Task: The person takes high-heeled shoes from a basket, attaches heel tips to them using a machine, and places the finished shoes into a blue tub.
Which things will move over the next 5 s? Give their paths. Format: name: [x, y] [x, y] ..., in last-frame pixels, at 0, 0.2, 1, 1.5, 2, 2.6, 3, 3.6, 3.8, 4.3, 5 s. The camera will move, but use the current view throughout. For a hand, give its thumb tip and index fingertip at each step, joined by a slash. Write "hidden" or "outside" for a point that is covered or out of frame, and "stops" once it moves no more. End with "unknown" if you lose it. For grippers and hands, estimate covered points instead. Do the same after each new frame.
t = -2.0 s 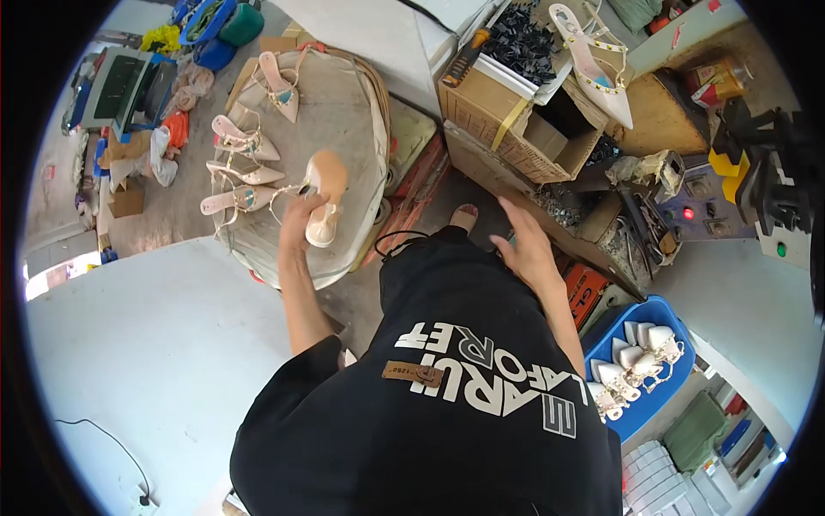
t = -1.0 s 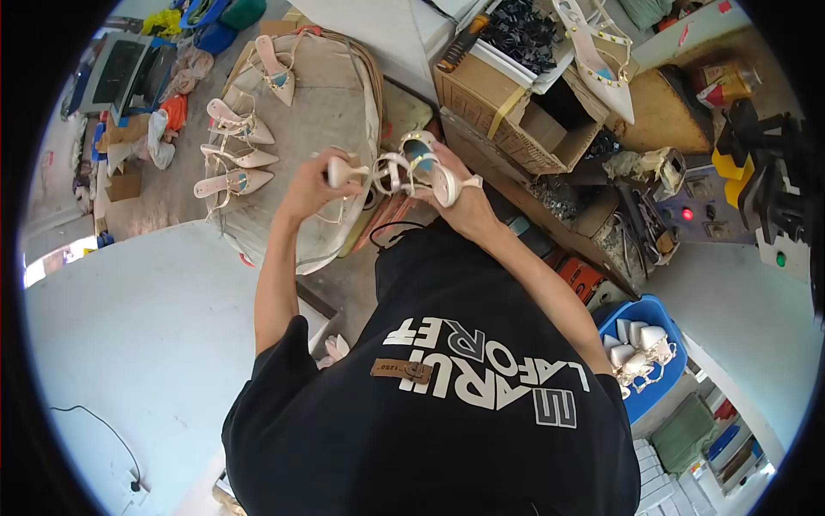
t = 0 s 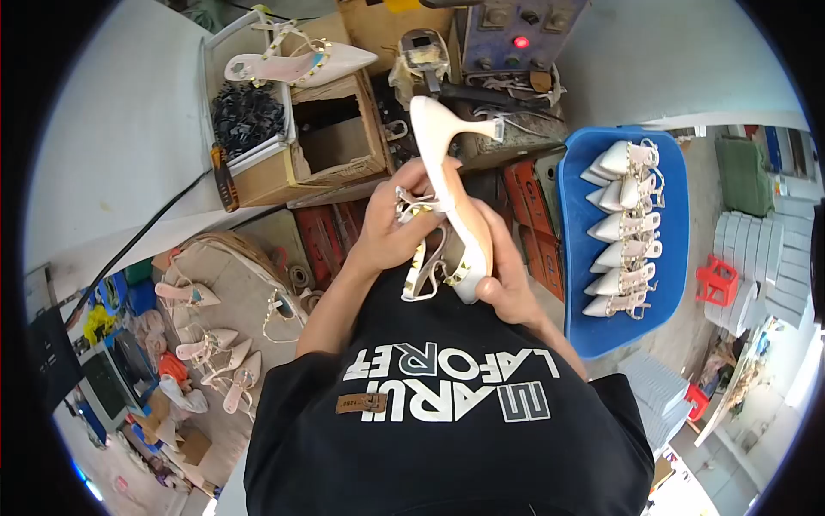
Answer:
cream studded high-heeled shoe: [458, 200] [494, 161] [422, 90] [433, 96] [436, 98] [440, 104] [448, 105] [465, 140] [623, 251] [633, 192] [629, 224]
small black heel piece: hidden hidden [351, 98] [348, 107] [343, 113] [342, 113] [342, 109] [340, 114] [337, 113] hidden hidden
left hand: [449, 208]/[454, 160] [450, 165]/[448, 151] [340, 102]/[340, 95] [336, 98]/[346, 90] [326, 94]/[343, 88] [332, 98]/[339, 93] [327, 99]/[340, 90] [329, 98]/[340, 89] [324, 91]/[336, 87] [434, 47]/[431, 37] [293, 318]/[274, 295]
right hand: [488, 277]/[469, 202] [480, 224]/[520, 168] [425, 133]/[467, 89] [425, 136]/[470, 91] [425, 137]/[471, 90] [426, 137]/[472, 89] [430, 144]/[480, 93] [465, 205]/[503, 148] [621, 268]/[640, 245] [625, 212]/[633, 209] [459, 243]/[459, 243]

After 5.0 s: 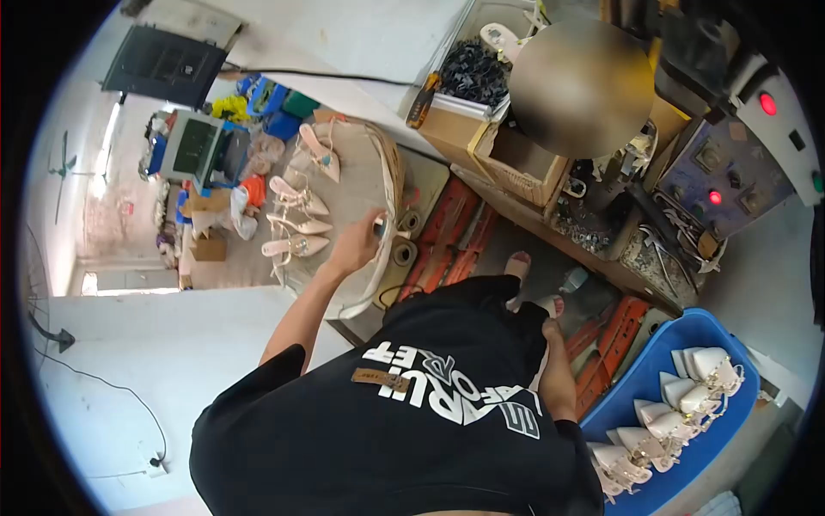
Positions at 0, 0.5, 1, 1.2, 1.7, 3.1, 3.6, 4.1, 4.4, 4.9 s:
cream studded high-heeled shoe: [379, 228] [359, 205] [597, 292] [638, 298] [621, 168] [596, 168] [594, 178] [595, 177] [596, 173] [617, 274]
left hand: [380, 239]/[384, 211] [366, 224]/[368, 189] [551, 219]/[574, 218] [603, 243]/[617, 245] [551, 137]/[560, 136] [560, 125]/[560, 125] [560, 127]/[564, 124] [561, 131]/[566, 130] [563, 131]/[567, 129] [611, 104]/[609, 101]
right hand: [543, 317]/[543, 318] [547, 327]/[560, 314] [592, 344]/[612, 281] [610, 311]/[657, 312] [591, 190]/[655, 197] [582, 171]/[651, 188] [579, 178]/[648, 180] [582, 184]/[650, 189] [585, 173]/[657, 179] [615, 304]/[635, 257]

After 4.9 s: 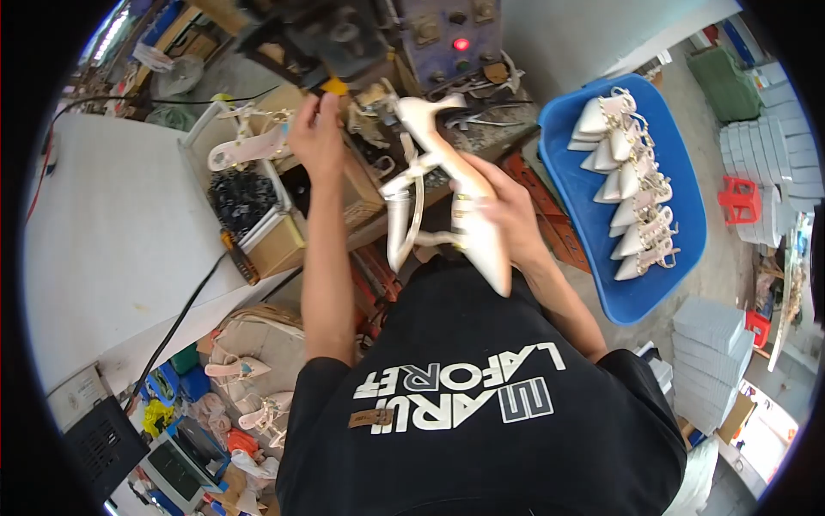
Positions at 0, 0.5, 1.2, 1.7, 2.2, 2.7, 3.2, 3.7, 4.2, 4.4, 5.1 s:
cream studded high-heeled shoe: [462, 191] [613, 232] [663, 201] hidden hidden hidden [642, 206] stops
cream studded high-heeled shoe: [291, 421] [291, 421] [291, 421] [291, 421] [289, 425] [264, 406] [430, 214] [424, 154] [390, 125] [387, 124] [395, 131]
left hand: [329, 99]/[326, 98] [394, 89]/[383, 76] [649, 185]/[644, 168] [330, 288]/[324, 280] [292, 413]/[285, 424] [296, 400]/[294, 401] [325, 334]/[303, 239] [372, 165]/[357, 144] [257, 203]/[244, 195] [259, 204]/[248, 197] [248, 210]/[245, 207]
right hand: [490, 199]/[462, 156] [673, 264]/[617, 206] [638, 225]/[663, 222] [601, 159]/[623, 156] [449, 222]/[444, 189] [405, 287]/[387, 253] [460, 284]/[435, 223] [426, 214]/[449, 146] [395, 174]/[409, 112] [394, 176]/[409, 112] [399, 180]/[415, 113]

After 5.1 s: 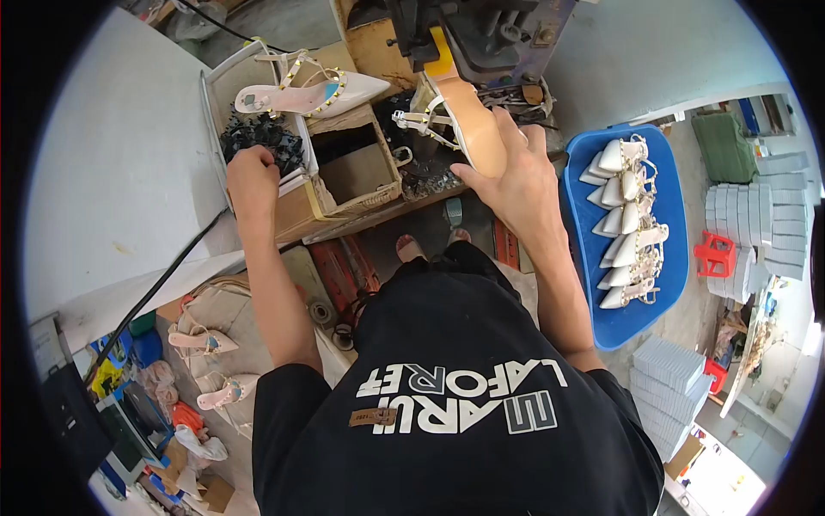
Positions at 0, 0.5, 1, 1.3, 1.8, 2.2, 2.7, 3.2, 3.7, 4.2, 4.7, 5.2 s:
cream studded high-heeled shoe: [470, 123] [482, 149] [495, 134] [497, 126] [552, 129] [633, 214] [668, 248] [663, 271] [684, 286] [696, 312] [686, 308] hidden
small black heel piece: hidden [222, 147] [372, 158] [372, 159] [367, 158] [398, 128] [458, 78] hidden hidden hidden hidden hidden
left hand: [268, 165]/[265, 161] [208, 151]/[209, 145] [360, 138]/[367, 135] [357, 138]/[367, 138] [361, 138]/[365, 129] [405, 92]/[400, 90] [495, 84]/[476, 59] [663, 275]/[687, 250] [676, 289]/[687, 271] [667, 320]/[699, 314] [647, 259]/[654, 241] [467, 217]/[458, 208]
right hand: [467, 171]/[501, 112] [459, 169]/[501, 109] [465, 152]/[493, 104] [461, 155]/[491, 107] [469, 163]/[497, 107] [658, 255]/[592, 207] [682, 289]/[639, 235] [646, 317]/[639, 257] [586, 290]/[638, 271] [635, 276]/[669, 261] [653, 299]/[676, 318] [659, 254]/[665, 264]

